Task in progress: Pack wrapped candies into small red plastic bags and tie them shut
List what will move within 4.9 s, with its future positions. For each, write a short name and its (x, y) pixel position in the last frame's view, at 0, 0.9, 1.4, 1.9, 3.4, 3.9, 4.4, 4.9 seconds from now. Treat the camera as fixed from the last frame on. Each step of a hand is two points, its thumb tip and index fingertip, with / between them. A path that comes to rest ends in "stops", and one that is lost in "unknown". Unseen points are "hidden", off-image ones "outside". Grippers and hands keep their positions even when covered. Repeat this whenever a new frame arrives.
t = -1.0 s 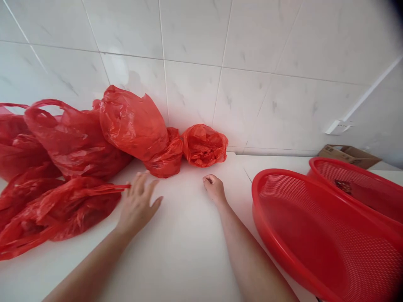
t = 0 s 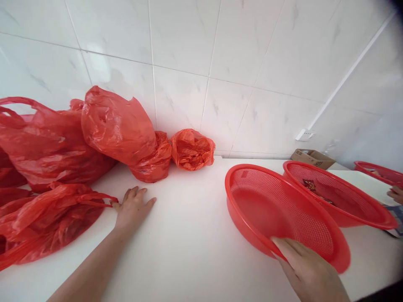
filled red plastic bag: (54, 221) (54, 221) (54, 221) (54, 221) (54, 221) (46, 226) (49, 225) (23, 233)
red plastic mesh basket: (283, 216) (274, 166) stops
red plastic mesh basket: (337, 195) (329, 196) (327, 208) (322, 238) hidden (337, 242) (291, 214) (291, 214)
left hand: (151, 197)/(147, 190) (152, 196)/(147, 189) (151, 197)/(147, 192) (155, 200)/(152, 193) (152, 197)/(148, 189) (115, 189)/(104, 186) (125, 190)/(117, 185) (159, 201)/(164, 189)
right hand: (286, 255)/(272, 240) (313, 197)/(323, 188) unknown

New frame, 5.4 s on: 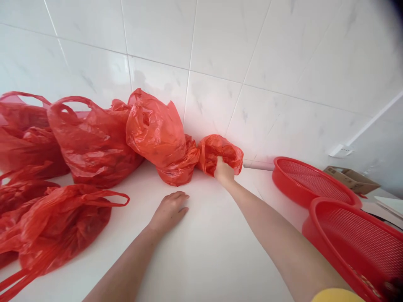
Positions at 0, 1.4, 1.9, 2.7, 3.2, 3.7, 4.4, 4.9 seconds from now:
small red plastic bag: (220, 158) (258, 163) (225, 217) (204, 212) (213, 201) (216, 206) stops
left hand: (184, 208)/(190, 198) (231, 195)/(235, 181) unknown
right hand: (219, 168)/(218, 160) (283, 163)/(292, 160) (274, 260)/(268, 259) (213, 221)/(206, 205) (241, 200)/(240, 197) (250, 198)/(251, 201) (211, 220)/(203, 221) (226, 206)/(226, 207)

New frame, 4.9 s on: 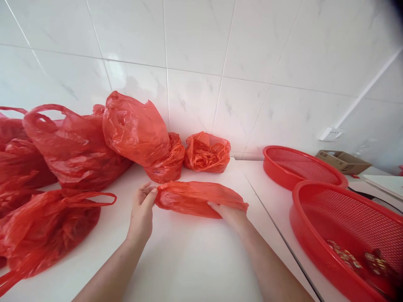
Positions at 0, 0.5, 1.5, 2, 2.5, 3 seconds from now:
small red plastic bag: (198, 198) (202, 214) (208, 226) (209, 224) (208, 222) (211, 219)
left hand: (155, 190)/(151, 182) (194, 210)/(205, 196) (212, 226)/(219, 212) (202, 222)/(212, 215) (190, 211)/(194, 201) (187, 201)/(182, 192)
right hand: (212, 198)/(213, 199) (216, 234)/(210, 234) (216, 225)/(207, 211) (216, 207)/(212, 195) (219, 196)/(219, 200) (206, 221)/(201, 210)

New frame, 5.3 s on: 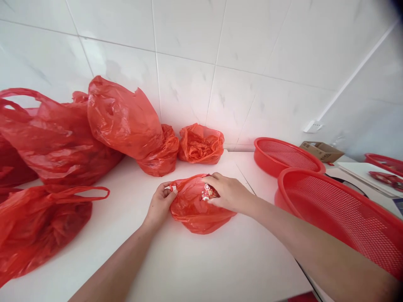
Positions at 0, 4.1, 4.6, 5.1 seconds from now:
handful of red wrapped candies: (208, 192) (198, 202) stops
handful of red wrapped candies: hidden hidden (301, 166) (213, 195)

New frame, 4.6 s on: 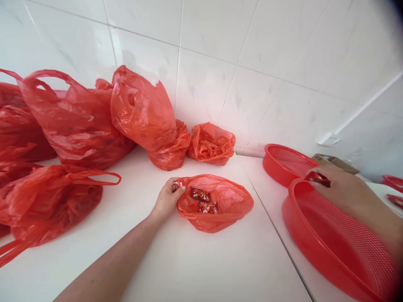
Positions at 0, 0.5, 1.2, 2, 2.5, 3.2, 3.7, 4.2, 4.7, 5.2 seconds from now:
small red plastic bag: (213, 204) (211, 204) (214, 204) (208, 195) (205, 185) (205, 185) (214, 185) (215, 186) (222, 179) (220, 178)
handful of red wrapped candies: (203, 200) (203, 200) (203, 200) (201, 190) (195, 186) (197, 184) (201, 181) (204, 186) hidden hidden
handful of red wrapped candies: (318, 179) (220, 196) (214, 195) (213, 188) (207, 190) (208, 186) hidden hidden hidden hidden
left hand: (186, 186)/(185, 181) (187, 186)/(185, 181) (187, 184)/(184, 179) (183, 180)/(180, 173) (182, 179)/(180, 174) (176, 176)/(178, 173) (171, 174)/(170, 177) (200, 196)/(196, 173) (201, 157)/(197, 157) (191, 168)/(187, 150)
right hand: (305, 179)/(306, 180) (224, 198)/(219, 199) (238, 186)/(237, 184) (236, 180)/(237, 178) (240, 179)/(231, 184) (242, 177)/(242, 184) (270, 176)/(264, 179) (235, 188)/(231, 176) (251, 172)/(244, 170) (261, 174)/(255, 175)

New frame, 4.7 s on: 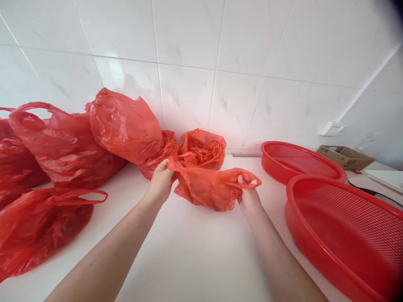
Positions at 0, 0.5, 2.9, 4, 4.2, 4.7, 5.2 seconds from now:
small red plastic bag: (208, 186) (204, 185) (202, 197) (200, 200) (200, 202) (198, 205) (199, 205)
left hand: (181, 166)/(179, 166) (170, 178)/(168, 160) (189, 188)/(190, 184) (178, 185)/(178, 183) (176, 187)/(178, 185) (172, 185)/(181, 182) (168, 182)/(170, 180)
right hand: (240, 175)/(234, 174) (251, 177)/(247, 178) unknown

